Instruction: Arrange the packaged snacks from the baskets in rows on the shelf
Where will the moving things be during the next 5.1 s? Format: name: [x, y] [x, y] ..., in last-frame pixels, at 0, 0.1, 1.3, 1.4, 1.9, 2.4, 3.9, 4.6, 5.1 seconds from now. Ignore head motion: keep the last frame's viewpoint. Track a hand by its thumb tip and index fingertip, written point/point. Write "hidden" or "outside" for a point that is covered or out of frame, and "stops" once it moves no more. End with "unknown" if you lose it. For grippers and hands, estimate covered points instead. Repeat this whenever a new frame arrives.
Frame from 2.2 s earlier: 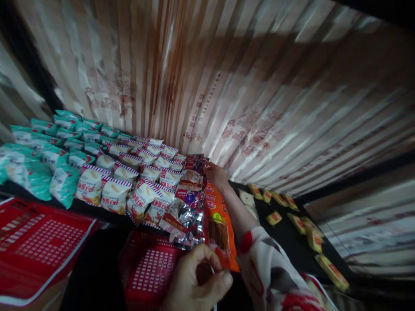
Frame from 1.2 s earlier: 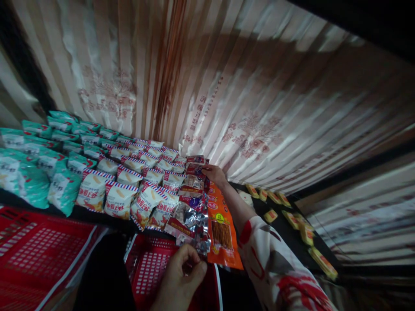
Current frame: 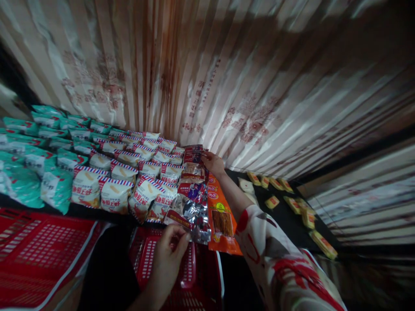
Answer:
clear and silver snack packet with red label: [178, 215] [180, 214] [187, 213] [189, 220] [194, 203] [191, 199] [195, 179] [192, 178] [191, 179]
left hand: [187, 233]/[185, 238] [178, 231]/[178, 232] [173, 227]/[177, 219] [173, 227]/[178, 219] [187, 226]/[187, 207] [192, 215]/[189, 197] [186, 191]/[189, 185] [180, 167]/[183, 169] [178, 166]/[181, 166]
right hand: [204, 157]/[204, 154] [208, 159]/[209, 156] [206, 204]/[204, 194] [209, 211]/[206, 200] [206, 183]/[201, 176] [202, 172]/[194, 171] [194, 158]/[195, 162] [196, 162]/[197, 166] [195, 163]/[194, 166]

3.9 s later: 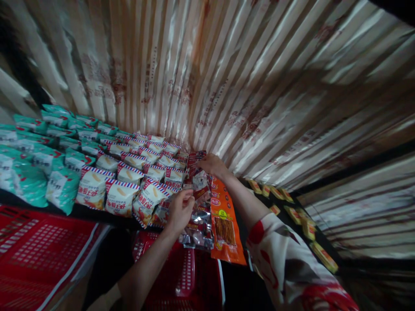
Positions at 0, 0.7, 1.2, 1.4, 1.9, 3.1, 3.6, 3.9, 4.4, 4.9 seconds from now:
clear and silver snack packet with red label: [200, 185] [196, 184] [195, 184] [194, 184] [199, 188] [192, 188] stops
left hand: [191, 197]/[194, 191] [184, 172]/[188, 174] [183, 170]/[186, 171] [184, 172]/[188, 169] [193, 185]/[199, 182] [197, 255]/[205, 245] [239, 309]/[243, 300] outside outside outside
right hand: [200, 164]/[200, 168] [202, 168]/[201, 171] [200, 168]/[199, 172] [200, 169]/[197, 173] [202, 173]/[203, 166] [236, 248]/[228, 239] [254, 235]/[247, 224] [255, 227]/[249, 216] [241, 239]/[234, 230] [247, 246]/[239, 232]

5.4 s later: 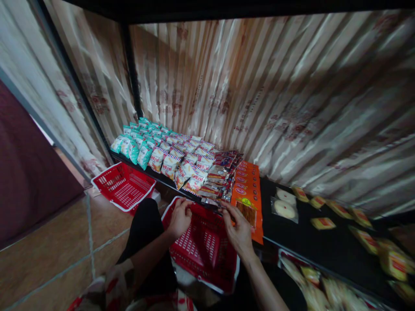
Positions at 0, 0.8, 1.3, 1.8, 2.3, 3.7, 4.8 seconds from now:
left hand: [187, 211]/[193, 204] [170, 190]/[175, 185] [166, 179]/[170, 170] [166, 181]/[171, 172] [169, 187]/[174, 179] [192, 211]/[197, 205] [200, 249]/[205, 241]
right hand: [225, 213]/[221, 204] [182, 181]/[181, 176] [181, 175]/[179, 171] [181, 177]/[179, 173] [197, 187]/[194, 180] [274, 249]/[267, 240] [274, 251]/[264, 242]

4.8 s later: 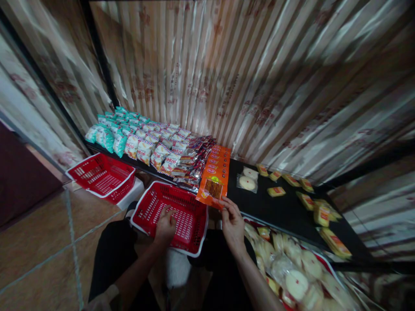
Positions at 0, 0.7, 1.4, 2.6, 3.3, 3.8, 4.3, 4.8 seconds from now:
wrapped round white cake with red label: [295, 283] [295, 283] [295, 283] [295, 283] [287, 288] [286, 285] [283, 278] [286, 279]
left hand: [170, 218]/[176, 212] [163, 187]/[168, 181] [165, 206]/[170, 207] outside outside outside outside outside
right hand: [224, 208]/[218, 203] [180, 151]/[179, 152] [180, 177]/[177, 172] [285, 288]/[290, 270] [290, 299]/[290, 277] [291, 299]/[291, 279] [288, 292]/[288, 272] [290, 293]/[287, 270]

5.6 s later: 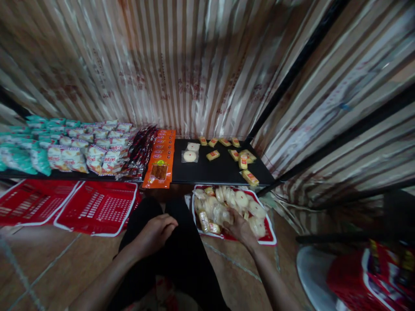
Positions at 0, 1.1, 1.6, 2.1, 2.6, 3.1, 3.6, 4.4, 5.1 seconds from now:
wrapped round white cake with red label: [222, 215] [208, 207] [197, 181] [193, 152] [188, 137] [183, 140] stops
wrapped round white cake with red label: [193, 147] [193, 147] [193, 147] [193, 147] [193, 147] [193, 147] [193, 147] [201, 151] [189, 147]
left hand: [172, 226]/[178, 230] [206, 210]/[202, 204] [191, 184]/[190, 181] [188, 157]/[186, 150] [190, 143]/[187, 139] [187, 143]/[187, 140] [186, 143]/[187, 141] [198, 157]/[201, 153] [188, 148]/[191, 147]
right hand: [226, 222]/[226, 210] [214, 198]/[209, 197] [200, 181]/[202, 182] [194, 152]/[198, 150] [191, 137]/[191, 137] [187, 139]/[188, 138] [191, 139]/[191, 138] [204, 152]/[206, 146] [195, 144]/[194, 140]

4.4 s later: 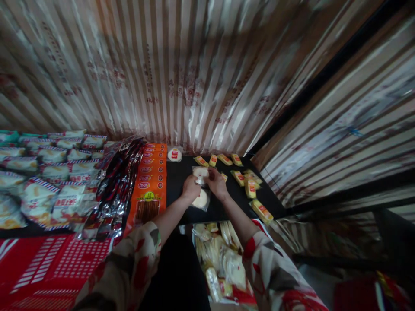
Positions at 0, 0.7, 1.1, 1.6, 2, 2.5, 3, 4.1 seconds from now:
wrapped round white cake with red label: [200, 175] [188, 175] [187, 191] [181, 162] [175, 156] stops
wrapped round white cake with red label: [200, 200] [200, 200] [200, 200] [200, 200] [200, 200] [200, 200] [196, 195] [192, 196]
left hand: [198, 183]/[201, 178] [188, 179]/[190, 175] [191, 188]/[190, 189] [176, 169]/[178, 164] [177, 168]/[180, 163] [177, 168]/[178, 164] [202, 223]/[203, 200] [186, 193]/[186, 192]
right hand: [205, 177]/[207, 167] [198, 173]/[195, 166] [190, 185]/[183, 178] [184, 160]/[185, 161] [181, 155]/[181, 155] [182, 156]/[185, 153] [207, 184]/[203, 181] [203, 197]/[199, 192]

